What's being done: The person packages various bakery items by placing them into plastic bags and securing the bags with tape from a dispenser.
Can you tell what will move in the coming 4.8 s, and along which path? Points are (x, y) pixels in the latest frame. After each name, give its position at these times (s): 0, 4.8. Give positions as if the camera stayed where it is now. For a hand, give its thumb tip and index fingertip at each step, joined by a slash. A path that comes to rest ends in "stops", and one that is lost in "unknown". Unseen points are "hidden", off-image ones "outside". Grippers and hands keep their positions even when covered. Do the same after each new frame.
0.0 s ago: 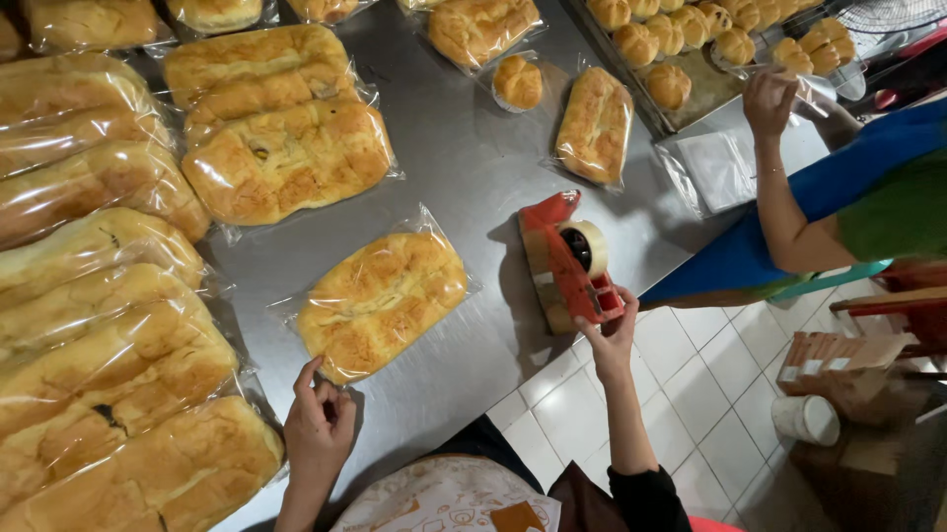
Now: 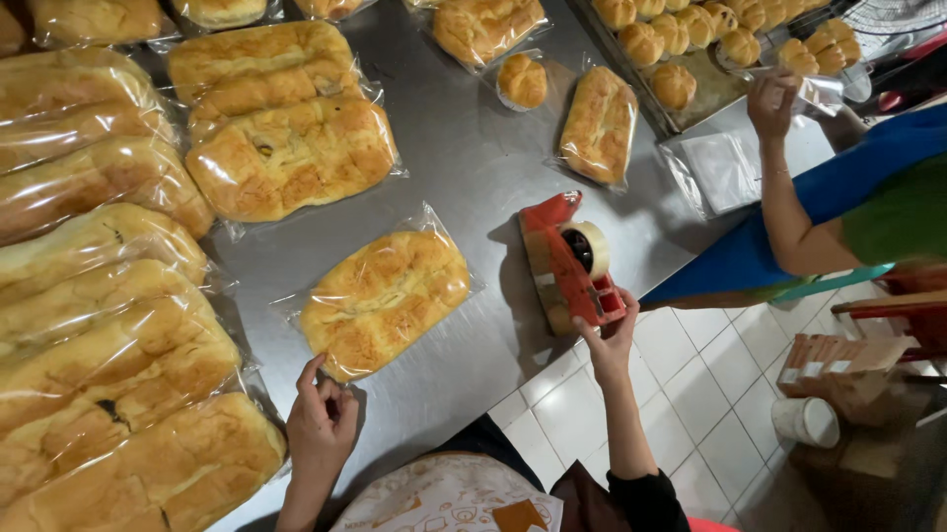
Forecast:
red tape dispenser: (571, 266) (440, 87)
left hand: (344, 402)/(325, 365) (343, 366)/(307, 350)
right hand: (577, 327)/(615, 300) (597, 149)/(601, 124)

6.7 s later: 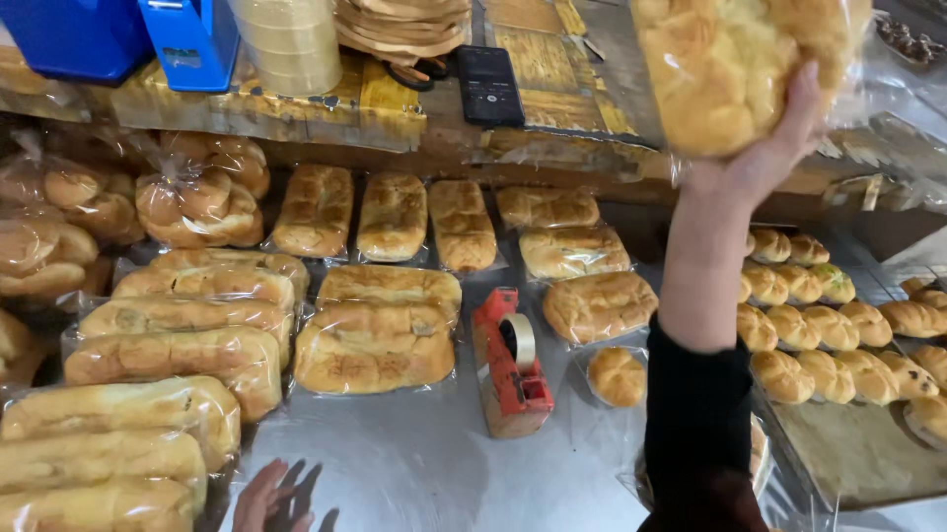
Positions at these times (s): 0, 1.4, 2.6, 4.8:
bagged oval golden loaf: (744, 62) (555, 62) stops
pair of bagged flat loaves: (379, 331) (374, 320) (393, 361) (698, 72)
left hand: (306, 496)/(302, 456) (303, 524)/(298, 493) (299, 526)/(303, 508) (324, 518)/(316, 498)
right hand: (797, 85)/(806, 91) (386, 341)/(384, 298) (421, 373)/(439, 322) (698, 20)/outside

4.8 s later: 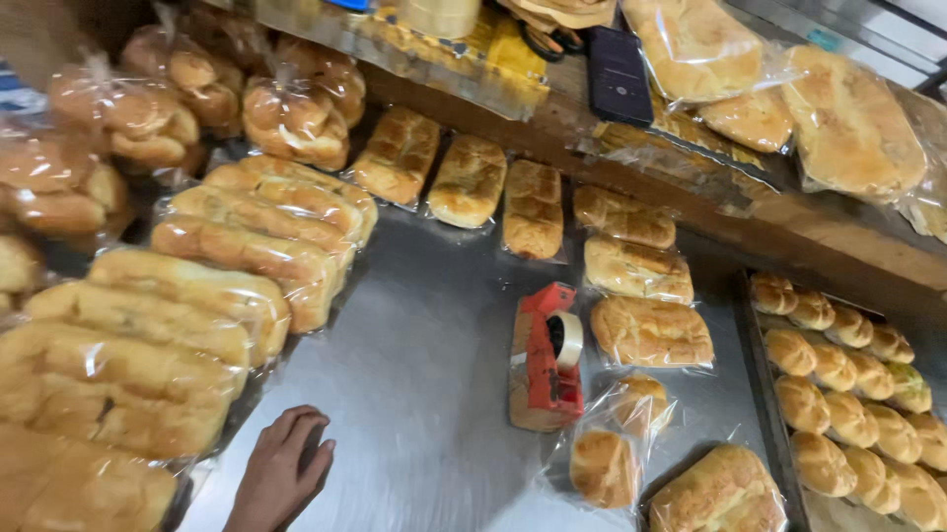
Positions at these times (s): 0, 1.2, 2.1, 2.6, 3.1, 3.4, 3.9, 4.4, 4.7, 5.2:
round bun in paper cup and clear bag: (604, 467) (604, 467) (604, 467) (604, 467) (604, 467) (604, 467) (604, 467) (604, 467) (604, 467) (355, 528)
left hand: (330, 453)/(328, 431) outside/(145, 513) outside/(192, 507) unknown
right hand: (874, 62)/(902, 43) outside outside outside outside outside (624, 522)/(675, 501) outside outside outside

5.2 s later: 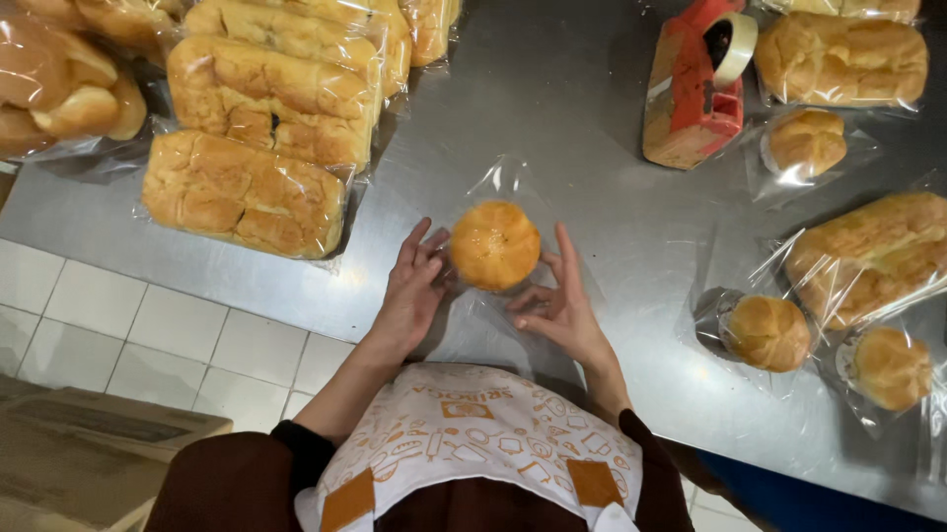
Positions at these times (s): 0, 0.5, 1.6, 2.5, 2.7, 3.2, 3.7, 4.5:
round bun in paper cup and clear bag: (494, 245) (561, 240) (573, 232) (563, 231) (564, 231) (559, 231) (541, 224) (528, 225)
left hand: (447, 266)/(429, 227) (544, 280)/(537, 217) (530, 263)/(508, 172) (519, 270)/(497, 193) (521, 272)/(497, 195) (514, 265)/(493, 191) (496, 240)/(472, 172) (515, 234)/(500, 200)
right hand: (516, 330)/(568, 234) (533, 321)/(630, 275) (560, 305)/(623, 266) (553, 294)/(586, 274) (554, 296)/(582, 270) (543, 291)/(577, 278) (520, 292)/(560, 267) (642, 270)/(637, 246)

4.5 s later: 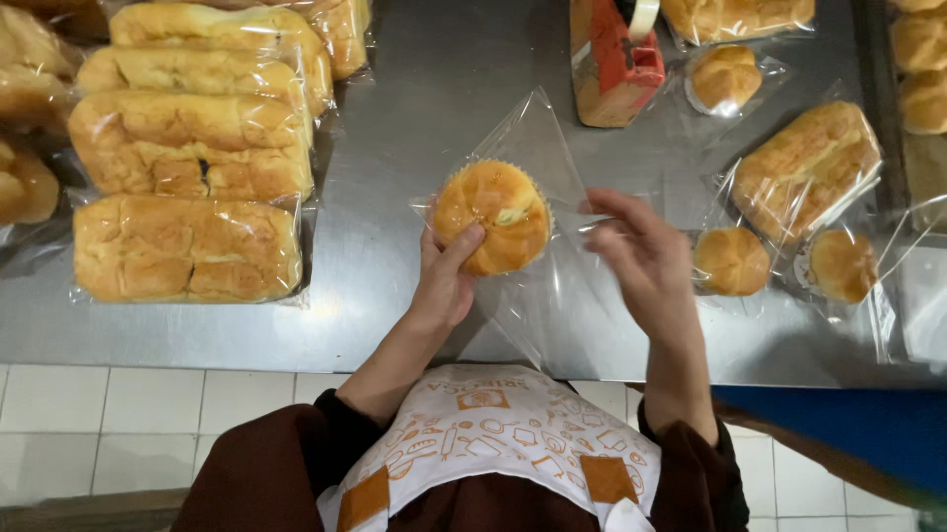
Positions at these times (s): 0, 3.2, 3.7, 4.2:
round bun in paper cup and clear bag: (490, 217) (532, 418) (424, 298) (463, 248)
right hand: (610, 236)/(599, 214) (566, 495)/(553, 454) (614, 357)/(589, 338) (506, 248)/(497, 239)

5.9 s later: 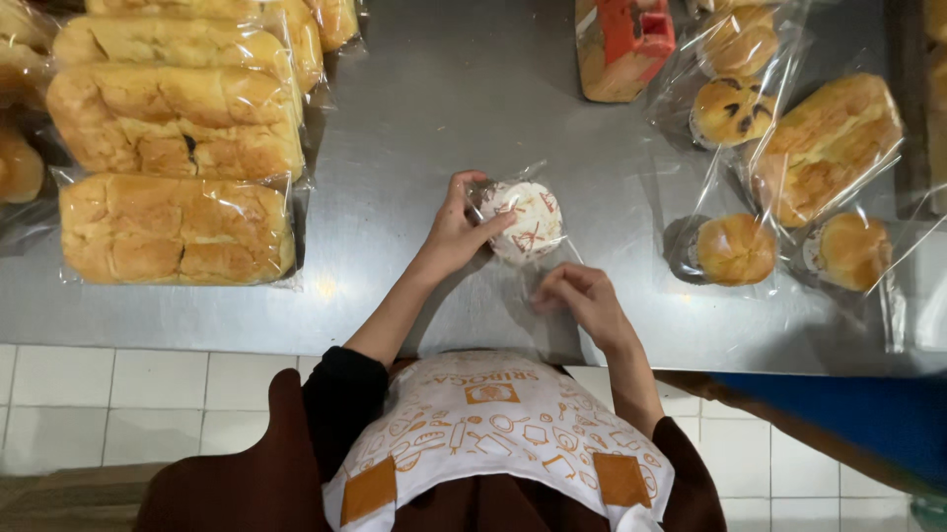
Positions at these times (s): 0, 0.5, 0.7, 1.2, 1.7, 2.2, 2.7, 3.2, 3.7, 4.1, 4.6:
red tape dispenser: (624, 44) (617, 2) (611, 1) (569, 112) stops
round bun in paper cup and clear bag: (521, 222) (445, 194) (443, 191) (407, 225) (462, 242) (464, 241) (456, 237) (492, 269) (517, 278) (507, 289) (490, 274)
left hand: (515, 228)/(483, 189) (438, 207)/(400, 168) (439, 200)/(396, 166) (398, 237)/(358, 197) (457, 257)/(415, 208) (460, 256)/(420, 205) (453, 250)/(421, 206) (446, 238)/(464, 223) (513, 321)/(513, 207) (491, 314)/(555, 268) (498, 278)/(504, 221)
right hand: (545, 290)/(536, 302) (647, 16)/(669, 18) (608, 45)/(642, 51) (616, 57)/(645, 10) (611, 164)/(624, 160) (640, 204)/(637, 206) (461, 270)/(475, 202) (507, 313)/(518, 247) (545, 314)/(569, 240) (556, 293)/(555, 283) (580, 256)/(599, 187)

